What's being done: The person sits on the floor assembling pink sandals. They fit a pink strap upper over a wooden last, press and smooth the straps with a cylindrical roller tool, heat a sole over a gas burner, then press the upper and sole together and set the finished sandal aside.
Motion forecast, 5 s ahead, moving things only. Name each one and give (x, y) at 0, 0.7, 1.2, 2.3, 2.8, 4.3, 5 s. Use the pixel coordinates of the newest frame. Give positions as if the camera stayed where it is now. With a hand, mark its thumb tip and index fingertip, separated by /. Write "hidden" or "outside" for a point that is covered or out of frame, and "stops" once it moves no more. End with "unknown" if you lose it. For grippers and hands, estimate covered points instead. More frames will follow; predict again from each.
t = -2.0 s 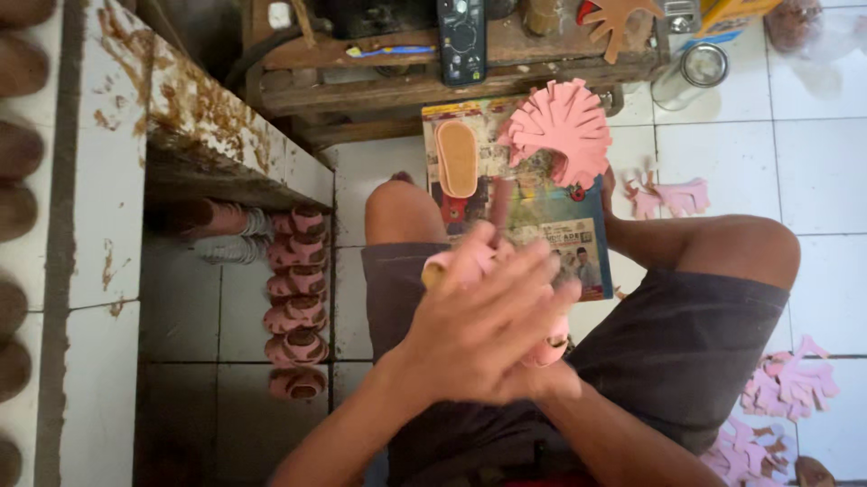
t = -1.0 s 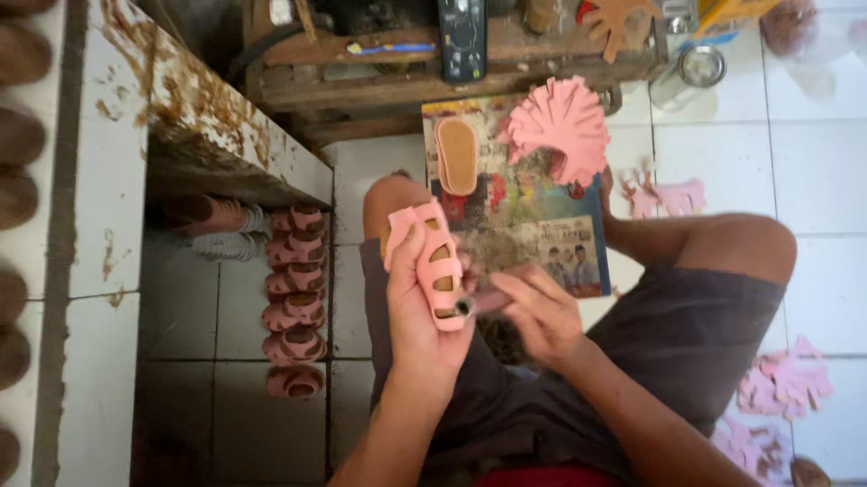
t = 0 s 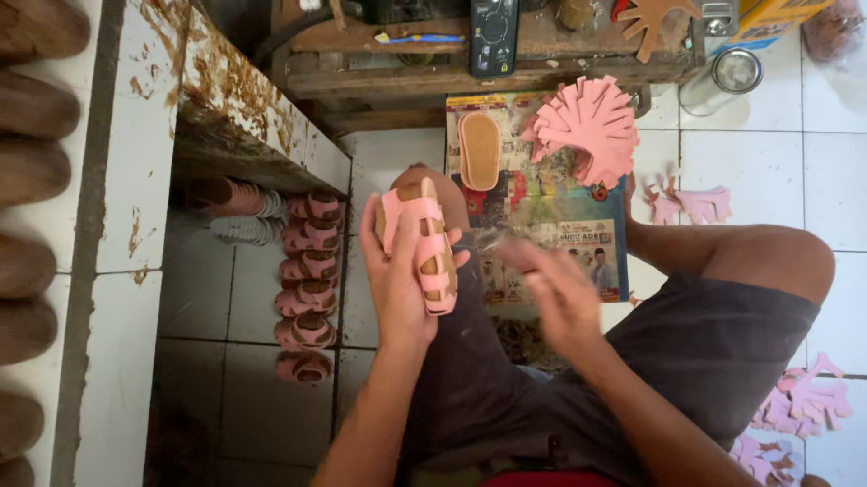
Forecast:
pink sandal on wooden last: (423, 245) (431, 248) (442, 257) (444, 269) (439, 275) (469, 315) (489, 297)
dark red cylindrical roller tool: (518, 256) (498, 274) (476, 282) (486, 261) (489, 250) (524, 242) (541, 392)
left hand: (409, 223)/(384, 195) (424, 220)/(398, 193) (434, 225)/(414, 195) (436, 239)/(419, 207) (434, 245)/(421, 211) (479, 274)/(480, 237) (396, 232)/(471, 242)
right hand: (532, 283)/(526, 248) (507, 291)/(498, 263) (508, 291)/(501, 262) (512, 273)/(505, 242) (509, 258)/(504, 232) (529, 272)/(519, 274) (510, 324)/(535, 289)

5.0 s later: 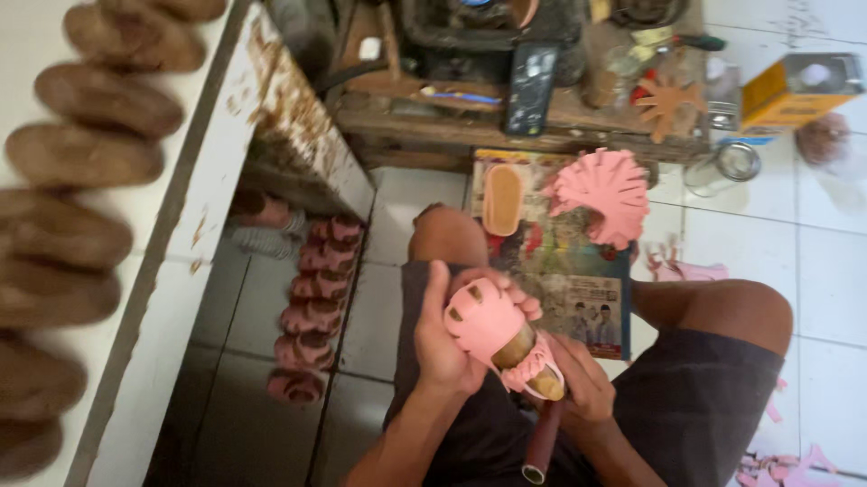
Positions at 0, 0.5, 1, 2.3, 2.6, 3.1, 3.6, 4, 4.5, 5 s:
pink sandal on wooden last: (501, 338) (426, 290) (283, 392) (286, 386) (286, 386) (286, 386) (286, 386) hidden hidden hidden
dark red cylindrical roller tool: (543, 438) (508, 379) (647, 323) (564, 256) stops
light brown wooden shoe last: (38, 379) (38, 379) (38, 379) outside (269, 368) (547, 314) (546, 293) (546, 310) stops
dark brown wooden shoe last: (27, 452) (27, 452) (27, 452) outside (191, 366) (519, 274) stops
tan sole with pink rim: (503, 199) (503, 199) (503, 199) (503, 199) (503, 199) (503, 199) (503, 198) (503, 216) (561, 198) (579, 79)
tan sole with pink rim: (524, 11) (524, 11) (524, 11) (524, 11) (524, 11) (524, 11) (524, 11) (524, 11) (524, 11) outside
left hand: (428, 263)/(497, 281) (396, 328)/(382, 290) (272, 370)/(271, 376) outside (232, 436)/(193, 412) (517, 282)/(519, 263) (522, 184)/(502, 153) (519, 190)/(507, 155) (565, 125)/(547, 111) outside
right hand: (520, 367)/(548, 334) (482, 341)/(494, 307) (603, 319)/(607, 306) (560, 244)/(572, 230) (522, 293)/(520, 270) (565, 268)/(559, 264) (541, 266)/(566, 248) (556, 262)/(573, 246) (561, 219)/(548, 224) (582, 79)/(570, 102)

